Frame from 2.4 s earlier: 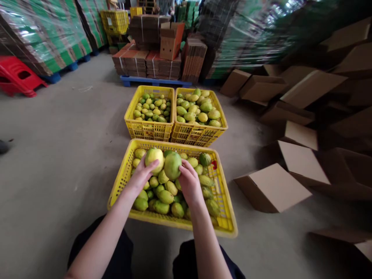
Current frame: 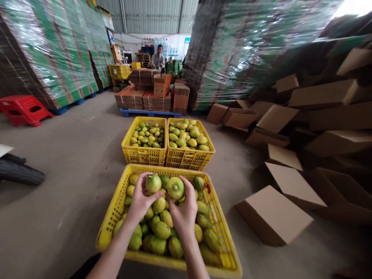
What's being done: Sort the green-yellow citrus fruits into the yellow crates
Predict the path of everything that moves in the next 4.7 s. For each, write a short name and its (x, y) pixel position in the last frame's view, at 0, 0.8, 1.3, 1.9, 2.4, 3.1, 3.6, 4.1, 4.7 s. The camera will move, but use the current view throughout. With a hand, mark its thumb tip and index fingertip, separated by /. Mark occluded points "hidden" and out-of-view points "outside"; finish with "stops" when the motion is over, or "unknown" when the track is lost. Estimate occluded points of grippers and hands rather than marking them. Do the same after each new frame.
green-yellow oval citrus fruit: (153, 184) (156, 181) (150, 188) (154, 193) (147, 190) (155, 191) (159, 186) (155, 192) (150, 192)
large round yellow-green citrus fruit: (176, 188) (174, 187) (173, 188) (176, 191) (178, 200) (180, 192) (177, 188) (173, 196) (176, 194)
left hand: (164, 195)/(152, 175) (161, 189)/(152, 174) (152, 180)/(155, 179) (150, 180)/(159, 178) (147, 182)/(157, 180) (152, 182)/(160, 180) (163, 194)/(155, 177) (152, 181)/(158, 176) (148, 177)/(158, 176)
right hand: (168, 190)/(179, 177) (168, 193)/(181, 180) (180, 186)/(176, 183) (183, 180)/(175, 184) (184, 185)/(174, 185) (186, 186)/(176, 185) (168, 197)/(183, 182) (178, 186)/(175, 187) (181, 181)/(172, 182)

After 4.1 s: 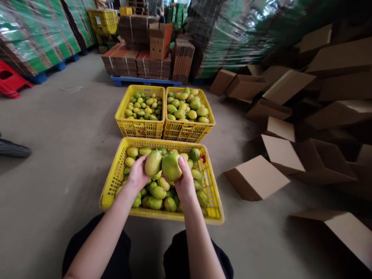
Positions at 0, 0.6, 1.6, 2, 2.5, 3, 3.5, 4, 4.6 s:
green-yellow oval citrus fruit: (153, 163) (147, 163) (147, 159) (146, 159) (144, 158) (146, 155) (150, 151) (150, 151) (151, 160)
large round yellow-green citrus fruit: (171, 167) (174, 165) (166, 162) (166, 163) (180, 163) (177, 157) (172, 154) (169, 151) (173, 161)
left hand: (150, 153)/(156, 148) (145, 149)/(156, 148) (141, 149)/(147, 141) (141, 148)/(147, 142) (141, 148)/(150, 146) (143, 149)/(150, 144) (152, 150)/(143, 137) (149, 156)/(142, 145) (146, 150)/(151, 150)
right hand: (176, 157)/(173, 158) (180, 152)/(171, 153) (171, 151)/(166, 148) (172, 151)/(167, 150) (187, 150)/(180, 152) (183, 149)/(174, 150) (167, 154)/(177, 147) (169, 158)/(174, 149) (173, 151)/(173, 153)

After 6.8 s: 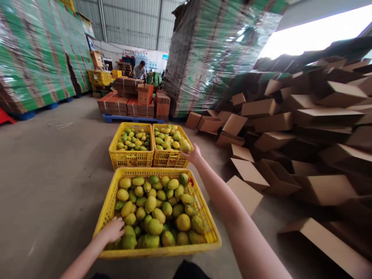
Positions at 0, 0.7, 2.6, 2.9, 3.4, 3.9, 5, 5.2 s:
large bumpy yellow citrus fruit: hidden hidden (148, 171) (146, 173) (147, 177) (149, 178) (142, 181) (141, 182)
small yellow-green citrus fruit: hidden hidden (167, 175) (160, 172) (162, 177) (176, 177) (167, 182) (166, 177)
left hand: (124, 230)/(124, 231) (120, 232)/(121, 225) (155, 173)/(149, 168) (152, 177)/(146, 168) (151, 175)/(146, 168) (142, 171)/(155, 168) (139, 170)/(148, 171) (138, 170)/(145, 172)
right hand: (190, 147)/(185, 147) (179, 195)/(178, 188) (166, 175)/(166, 171) (156, 175)/(162, 166) (162, 174)/(163, 174) (176, 170)/(175, 173) (170, 169)/(169, 176) (162, 171)/(166, 172)

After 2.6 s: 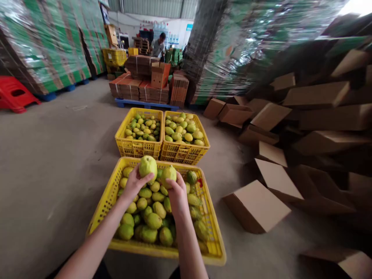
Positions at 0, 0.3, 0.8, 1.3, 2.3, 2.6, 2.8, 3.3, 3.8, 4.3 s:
large bumpy yellow citrus fruit: (148, 168) (145, 170) (145, 175) (148, 176) (141, 179) (140, 179) (144, 180) (145, 186) (165, 178) (171, 174)
small yellow-green citrus fruit: (169, 176) (161, 172) (162, 178) (179, 181) (167, 184) (168, 179) (164, 178) (156, 177) (146, 175) (151, 175)
left hand: (155, 173)/(150, 165) (151, 176)/(146, 164) (149, 175)/(146, 165) (142, 167)/(156, 166) (139, 165)/(149, 169) (138, 166)/(145, 168) (141, 167)/(149, 169) unknown
right hand: (167, 177)/(169, 171) (155, 176)/(165, 165) (162, 176)/(164, 174) (180, 174)/(179, 176) (173, 170)/(172, 177) (163, 171)/(169, 172) (144, 179)/(148, 170) (139, 192)/(150, 170) (163, 182)/(172, 170) (170, 177)/(175, 164)

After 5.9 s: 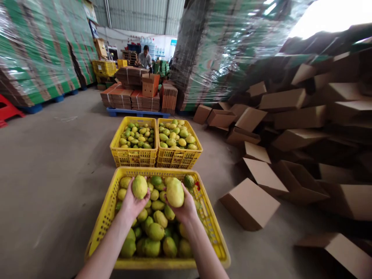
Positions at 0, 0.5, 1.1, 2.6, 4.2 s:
large bumpy yellow citrus fruit: (175, 193) (188, 192) (174, 192) (165, 191) (162, 192)
small yellow-green citrus fruit: (139, 187) (136, 185) (145, 188) (147, 185) (136, 189)
left hand: (138, 179)/(143, 177) (134, 179)/(142, 179) (138, 180)/(148, 184) (156, 184)/(146, 178) (132, 178)/(137, 172)
right hand: (177, 180)/(171, 182) (186, 182)/(185, 182) (181, 182)/(171, 183) (160, 184)/(167, 184) (169, 178)/(163, 176)

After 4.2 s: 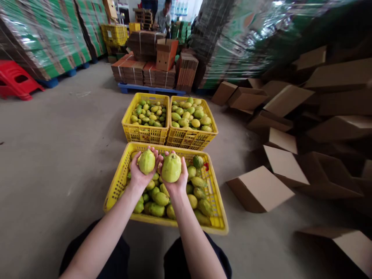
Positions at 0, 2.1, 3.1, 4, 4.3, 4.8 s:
large bumpy yellow citrus fruit: (171, 167) (198, 115) hidden hidden hidden hidden
pointed green-yellow citrus fruit: hidden hidden (188, 171) (231, 185) (233, 186) (212, 171)
small green citrus fruit: hidden hidden hidden (179, 172) (179, 172) (170, 165)
left hand: (143, 152)/(147, 148) (139, 189)/(139, 189) (136, 183)/(140, 174) (162, 180)/(163, 176) (181, 187)/(186, 181) (174, 169)/(174, 160)
right hand: (179, 155)/(174, 153) (203, 115)/(201, 119) (185, 174)/(191, 170) (237, 170)/(233, 174) (241, 173)/(235, 176) (220, 165)/(208, 161)

